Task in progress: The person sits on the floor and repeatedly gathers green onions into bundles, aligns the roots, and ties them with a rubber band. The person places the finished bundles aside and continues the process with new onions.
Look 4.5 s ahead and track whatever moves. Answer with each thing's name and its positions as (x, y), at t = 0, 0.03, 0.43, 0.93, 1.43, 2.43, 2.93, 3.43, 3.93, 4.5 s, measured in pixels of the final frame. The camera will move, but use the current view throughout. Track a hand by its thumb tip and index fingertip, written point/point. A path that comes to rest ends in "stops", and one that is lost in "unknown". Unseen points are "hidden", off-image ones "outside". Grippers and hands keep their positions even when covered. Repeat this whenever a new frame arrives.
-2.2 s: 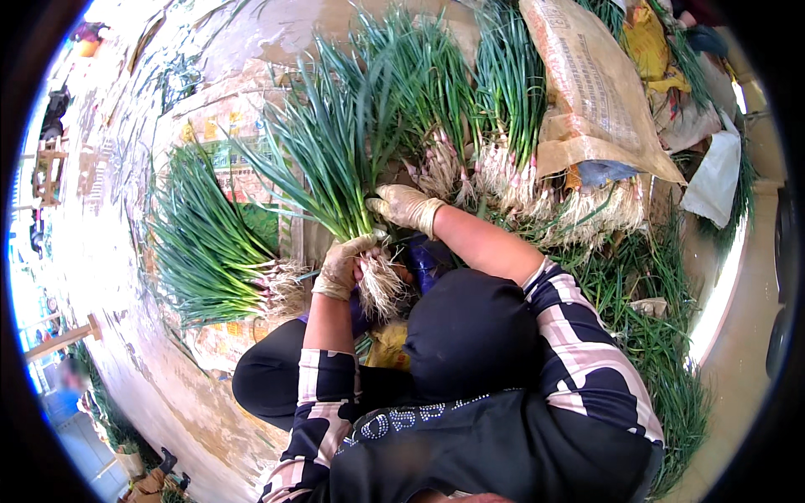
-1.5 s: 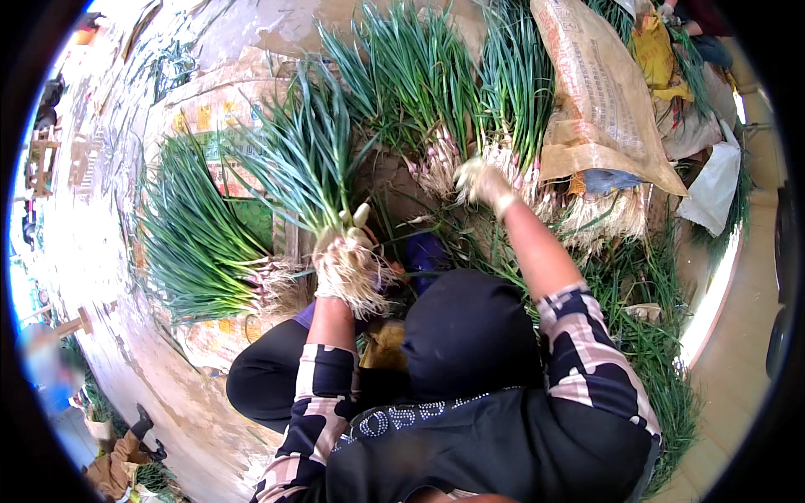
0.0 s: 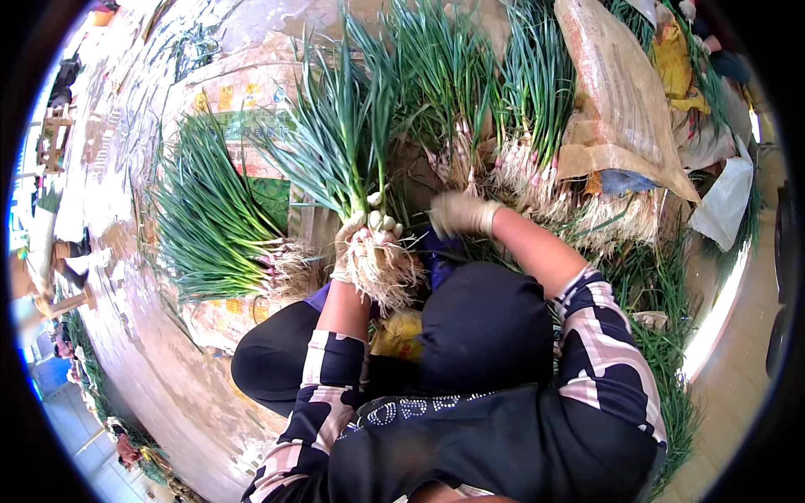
large bunch of green onions: (352, 176) (355, 174) (326, 175) (340, 184) (375, 173) (350, 181) (335, 167) (342, 174) (335, 177) (350, 179)
left hand: (362, 213)/(380, 198) (359, 213)/(378, 197) (316, 207)/(333, 190) (357, 213)/(379, 191) (394, 207)/(410, 198) (349, 214)/(366, 207) (353, 203)/(368, 189) (347, 207)/(366, 191) (353, 215)/(369, 195) (375, 216)/(390, 203)
right hand: (455, 223)/(451, 225) (464, 255)/(461, 252) (464, 148)/(471, 114) (497, 196)/(490, 195) (432, 197)/(430, 218) (375, 184)/(370, 196) (448, 214)/(455, 213) (485, 106)/(487, 109) (478, 141)/(467, 135) (393, 177)/(393, 176)

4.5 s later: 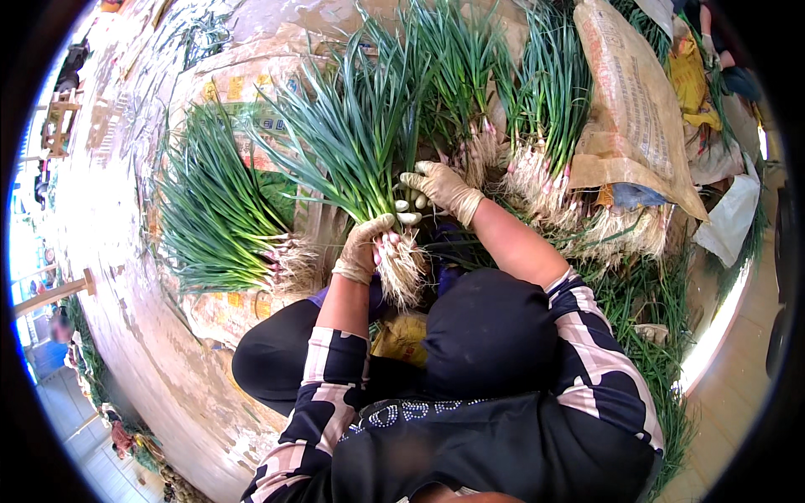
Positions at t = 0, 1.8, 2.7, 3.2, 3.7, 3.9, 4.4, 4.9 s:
large bunch of green onions: (362, 176) outside (234, 77) (300, 57) (269, 81) (248, 89) (259, 107) (280, 101)
left hand: (386, 216)/(402, 203) (377, 141)/(378, 100) (251, 277)/(245, 227) (289, 224)/(290, 185) (292, 229)/(288, 196) (279, 242)/(279, 218) (266, 228)/(263, 211) (285, 222)/(283, 204)
right hand: (406, 177)/(406, 175) (545, 252)/(547, 243) (742, 121)/(729, 84) unknown

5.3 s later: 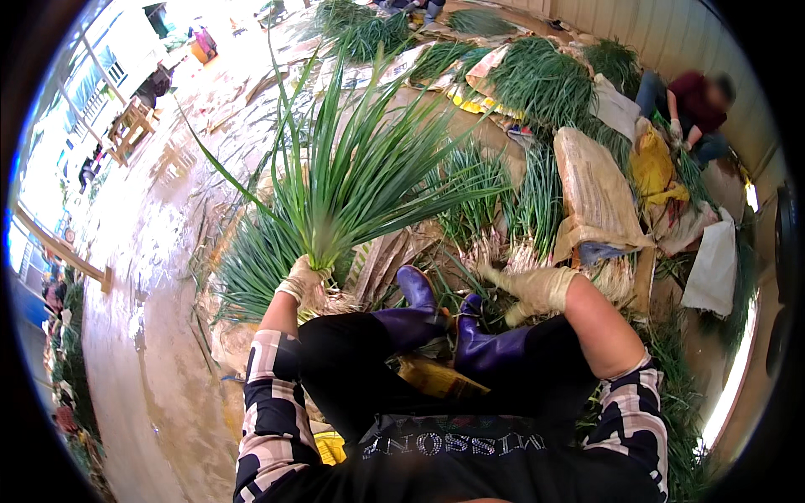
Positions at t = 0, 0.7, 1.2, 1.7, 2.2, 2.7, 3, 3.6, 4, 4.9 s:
large bunch of green onions: (342, 189) (367, 219) (386, 238) (375, 229) (383, 230) (399, 239) (400, 245) (395, 251) (397, 255) (399, 260)
left hand: (332, 268)/(331, 260) (310, 265)/(308, 239) (315, 252)/(330, 228) (302, 242)/(312, 219) (297, 246)/(306, 214) (309, 245)/(323, 214) stops
right hand: (497, 283)/(485, 246) (597, 124)/(585, 113) (457, 186)/(424, 168) (565, 200)/(542, 208) (601, 138)/(589, 128) (470, 144)/(472, 150) (555, 112)/(547, 130) (532, 171)/(523, 190) (536, 184)/(531, 169) (529, 235)/(507, 214)

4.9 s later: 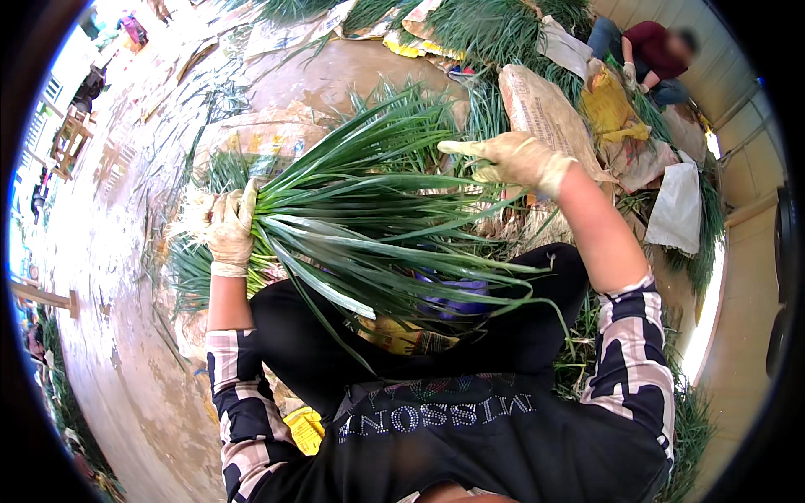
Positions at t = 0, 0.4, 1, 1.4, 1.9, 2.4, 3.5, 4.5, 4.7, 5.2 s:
large bunch of green onions: (340, 214) (337, 205) (331, 202) (324, 197) (331, 187) (321, 183) (323, 169) (313, 148) (308, 156) (317, 149)
left hand: (244, 211)/(253, 179) (241, 212)/(251, 180) (239, 216)/(248, 184) (239, 218)/(240, 186) (249, 217)/(243, 188) (247, 220)/(242, 195) (265, 224)/(262, 207) (266, 215)/(258, 192) (261, 224)/(253, 201) (270, 217)/(267, 194)
right hand: (480, 172)/(454, 151) (542, 109)/(533, 103) (510, 108)/(496, 114) (518, 124)/(507, 126) (480, 123)/(472, 124) (534, 85)/(521, 81) (582, 76)/(562, 69) (382, 114)/(387, 104) (410, 86)/(404, 111) (376, 124)/(377, 106)

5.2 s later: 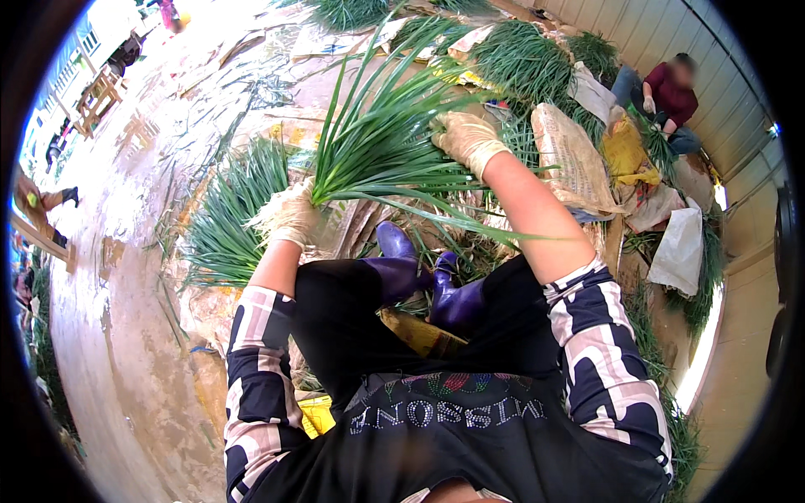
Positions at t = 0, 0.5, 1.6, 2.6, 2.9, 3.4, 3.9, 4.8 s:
large bunch of green onions: (367, 151) (365, 156) (311, 125) (195, 135) (222, 158) (274, 213) (275, 209) (271, 221)
left hand: (311, 205)/(312, 182) (316, 204)/(312, 186) (358, 124)/(374, 122) (241, 107)/(247, 106) (252, 160)/(258, 158) (289, 227)/(296, 244) (266, 232)/(286, 248) (308, 236)/(305, 240)
right hand: (433, 135)/(434, 120) (395, 146)/(398, 148) (457, 145)/(421, 137) (522, 152)/(513, 160) (556, 258)/(554, 256) (438, 270)/(417, 237) (429, 253)/(414, 247) (540, 367)/(534, 354)

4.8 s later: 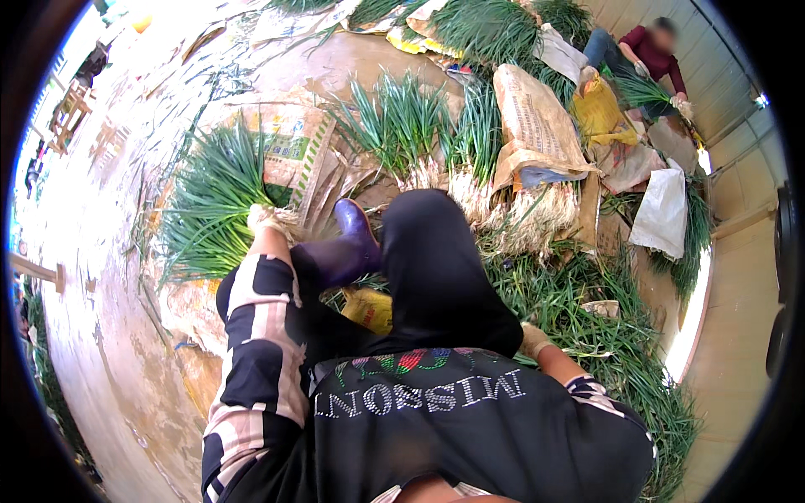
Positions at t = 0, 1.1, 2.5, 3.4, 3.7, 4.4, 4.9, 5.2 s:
green onion stalk: hidden hidden (467, 95) (401, 153) (415, 143) (450, 120) (411, 153) (410, 152)
left hand: (263, 218)/(261, 223) (300, 165)/(309, 167) (380, 184)/(376, 181) (419, 202)/(419, 201) (380, 201)/(380, 197) (382, 189)/(384, 189) (396, 187)/(398, 185) (387, 181)/(395, 182)
right hand: (511, 335)/(503, 321) (522, 263)/(519, 245) (479, 122)/(488, 108) (398, 176)/(393, 170) (394, 207)/(387, 207) (454, 148)/(458, 152) (444, 156)/(437, 163) (419, 150)/(425, 139)

